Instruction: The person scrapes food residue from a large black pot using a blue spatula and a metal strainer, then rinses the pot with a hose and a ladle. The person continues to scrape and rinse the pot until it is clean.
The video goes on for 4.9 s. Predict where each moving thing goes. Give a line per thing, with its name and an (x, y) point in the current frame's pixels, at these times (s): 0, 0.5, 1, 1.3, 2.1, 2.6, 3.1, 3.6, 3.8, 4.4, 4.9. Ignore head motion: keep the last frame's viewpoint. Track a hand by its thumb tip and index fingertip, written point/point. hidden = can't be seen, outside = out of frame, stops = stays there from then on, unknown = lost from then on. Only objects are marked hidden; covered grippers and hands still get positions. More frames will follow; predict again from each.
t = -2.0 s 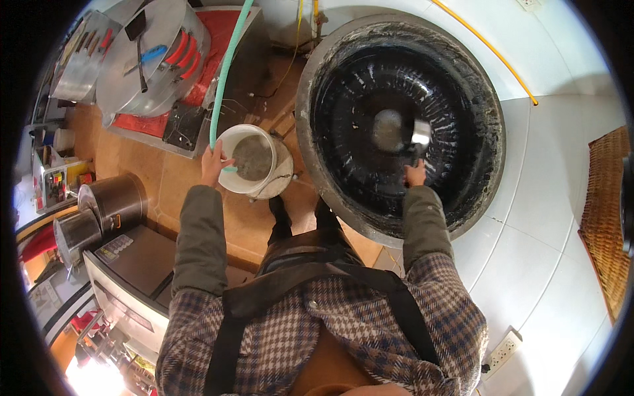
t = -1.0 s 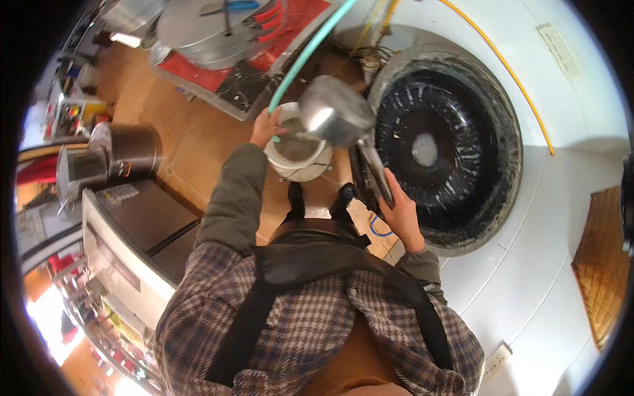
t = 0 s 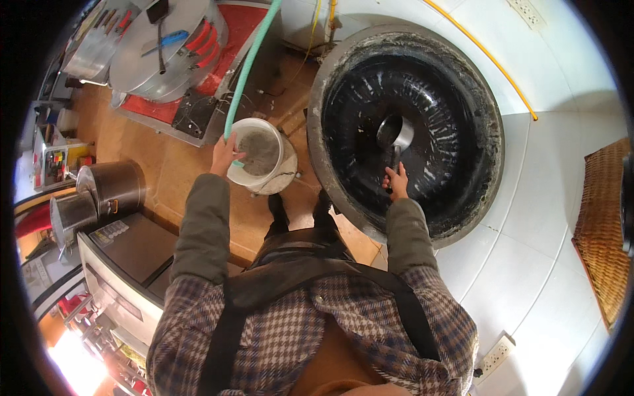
long-handled metal ladle: (395, 136) (339, 107) (373, 114) (431, 146) (347, 110) (362, 112) (407, 139) (369, 111) (319, 110) (356, 97) (310, 96)
green water hose: (247, 65) (256, 64) (248, 62) (241, 65) (258, 61) (248, 63) (246, 62) (248, 69) (253, 63) (239, 54) outside
left hand: (234, 133)/(237, 136) (232, 129)/(235, 131) (232, 131)/(234, 134) (230, 134)/(232, 139) (233, 132)/(234, 132) (230, 134)/(233, 136) (233, 137)/(234, 140) (230, 134)/(230, 134) (231, 132)/(231, 134) (231, 142)/(237, 146) (283, 155)/(272, 146)
right hand: (387, 169)/(400, 161) (360, 203)/(372, 169) (392, 188)/(403, 167) (414, 174)/(429, 166) (363, 208)/(377, 174) (389, 192)/(398, 170) (394, 171)/(408, 161) (376, 195)/(388, 168) (356, 207)/(363, 172) (380, 200)/(389, 167) (346, 200)/(349, 163)

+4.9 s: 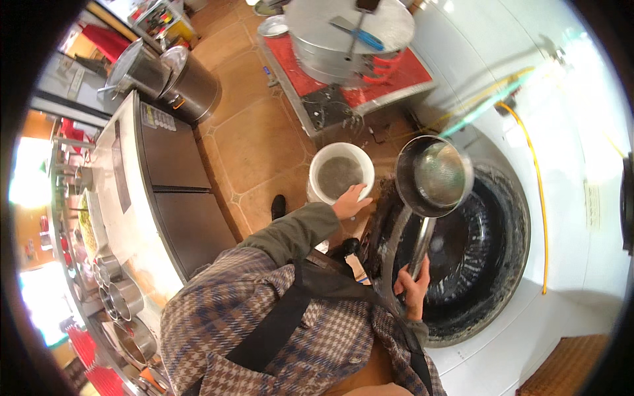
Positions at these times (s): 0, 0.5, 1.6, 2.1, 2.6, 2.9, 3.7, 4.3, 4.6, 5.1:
long-handled metal ladle: (433, 182) (256, 150) (266, 108) (264, 105) stops
blue tap lever: (266, 71) (266, 71) (269, 83) (269, 86) (270, 86) (270, 84) (264, 86) (265, 83) (268, 85) (262, 84)
left hand: (366, 199)/(360, 184) (233, 129)/(229, 125) (275, 84)/(274, 82) (274, 86)/(272, 87) (273, 85)/(267, 87) (273, 83)/(266, 86) (246, 123)/(245, 119) (255, 85)/(257, 80) (262, 84)/(265, 82) (255, 93)/(254, 88)
right hand: (402, 270)/(420, 247) (276, 194)/(280, 189) (261, 137)/(265, 136) (257, 131)/(261, 130) (258, 130)/(261, 130) (259, 129)/(262, 129) stops

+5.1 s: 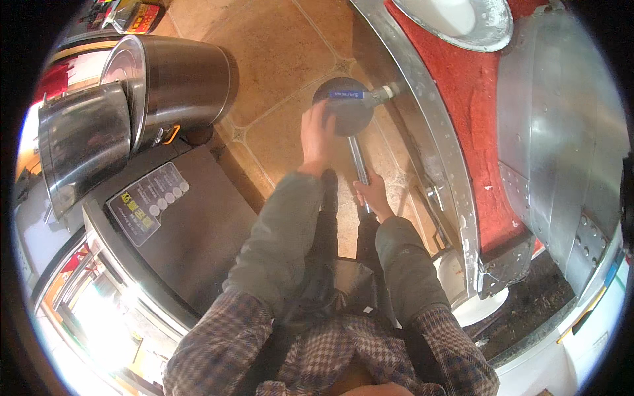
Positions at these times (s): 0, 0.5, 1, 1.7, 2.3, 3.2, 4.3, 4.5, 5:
long-handled metal ladle: (347, 116) (362, 118) (353, 127) (353, 120) (357, 121) (335, 164) (495, 382) (490, 374) (532, 335)
blue tap lever: (345, 95) (346, 94) (349, 89) (346, 90) (350, 93) (360, 73) (360, 73) (360, 73) hidden
left hand: (331, 119)/(328, 104) (352, 97)/(355, 96) (347, 83)/(353, 88) (336, 86)/(342, 86) (345, 78)/(348, 80) (273, 140)/(267, 132) (327, 282)/(324, 271) (338, 275)/(336, 265) (349, 291)/(348, 284)
right hand: (355, 182)/(358, 176) (356, 183)/(360, 179) (356, 183)/(361, 182) (356, 182)/(360, 175) (357, 181)/(360, 174) (357, 240)/(359, 222) outside/(456, 394) (454, 392)/(456, 390) (502, 358)/(501, 357)

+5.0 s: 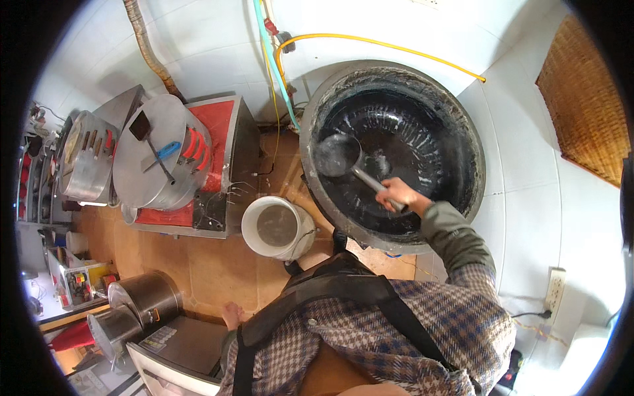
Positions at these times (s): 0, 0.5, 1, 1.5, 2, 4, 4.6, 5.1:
long-handled metal ladle: (342, 157) (384, 93) (459, 148) (413, 207) (366, 124) (380, 152) (348, 154) (461, 195)
left hand: (234, 303)/(233, 301) (254, 316)/(253, 315) (239, 282)/(237, 280) (239, 271)/(238, 268) (248, 304)/(246, 301) (261, 306)/(260, 305) (253, 295)/(252, 292) (263, 278)/(262, 276)
right hand: (378, 199)/(380, 199) (388, 109)/(390, 111) (448, 158)/(448, 161) (402, 234)/(402, 239) (378, 170)/(381, 167) (378, 182)/(389, 174) (390, 191)/(382, 174) (493, 197)/(484, 189)

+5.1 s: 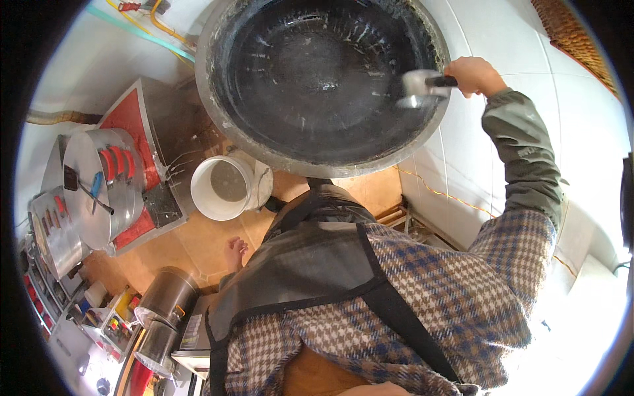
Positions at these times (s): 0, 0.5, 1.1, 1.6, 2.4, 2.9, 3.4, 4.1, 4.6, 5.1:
long-handled metal ladle: (421, 88) (365, 51) (254, 65) (365, 29) (288, 13) (378, 27) (361, 59) (239, 58) (394, 112) (359, 13)
left hand: (239, 239)/(238, 237) (248, 264)/(247, 261) (252, 258)/(250, 255) (244, 246)/(242, 244) (242, 250)/(240, 247) (228, 240)/(227, 238) (246, 258)/(244, 255) (243, 257)/(242, 255) (238, 239)/(237, 236) (253, 242)/(253, 239)
right hand: (465, 87)/(451, 78) (376, 75)/(380, 69) (296, 60)/(303, 61) (364, 51)/(369, 52) (317, 22)/(307, 29) (374, 68)/(365, 69) (359, 93)/(372, 81) (280, 95)/(281, 72) (447, 104)/(433, 95) (414, 33)/(391, 17)

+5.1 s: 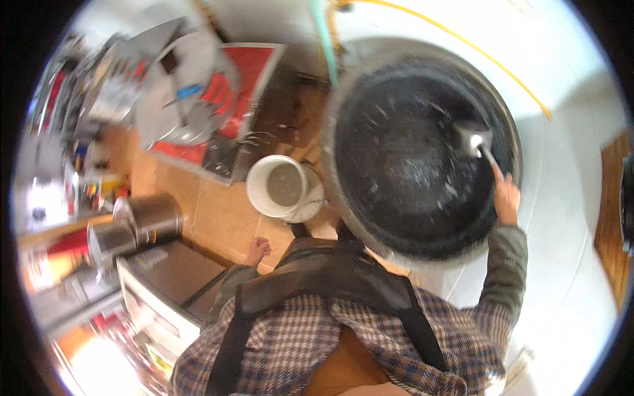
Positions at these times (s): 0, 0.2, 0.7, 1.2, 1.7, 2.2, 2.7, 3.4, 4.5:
long-handled metal ladle: (475, 140) (429, 75) (200, 48) (194, 47) stops
blue-handled scraper spatula: (185, 94) (185, 94) (185, 94) (176, 96) (236, 123) (451, 172) (389, 207) (366, 111) (389, 100)
left hand: (266, 244)/(267, 241) (262, 251)/(261, 248) (248, 236)/(249, 234) (229, 232)/(230, 229) (259, 226)/(261, 224) (340, 109)/(329, 88) (339, 108)/(329, 88) (341, 108)/(329, 89) (339, 113)/(328, 90)
right hand: (501, 182)/(495, 159) (461, 145)/(471, 123) (226, 68)/(225, 75) (191, 88)/(191, 85) (263, 137)/(252, 122) (439, 182)/(451, 180) (401, 214)/(393, 207) (369, 139)/(366, 134) (392, 106)/(389, 107)

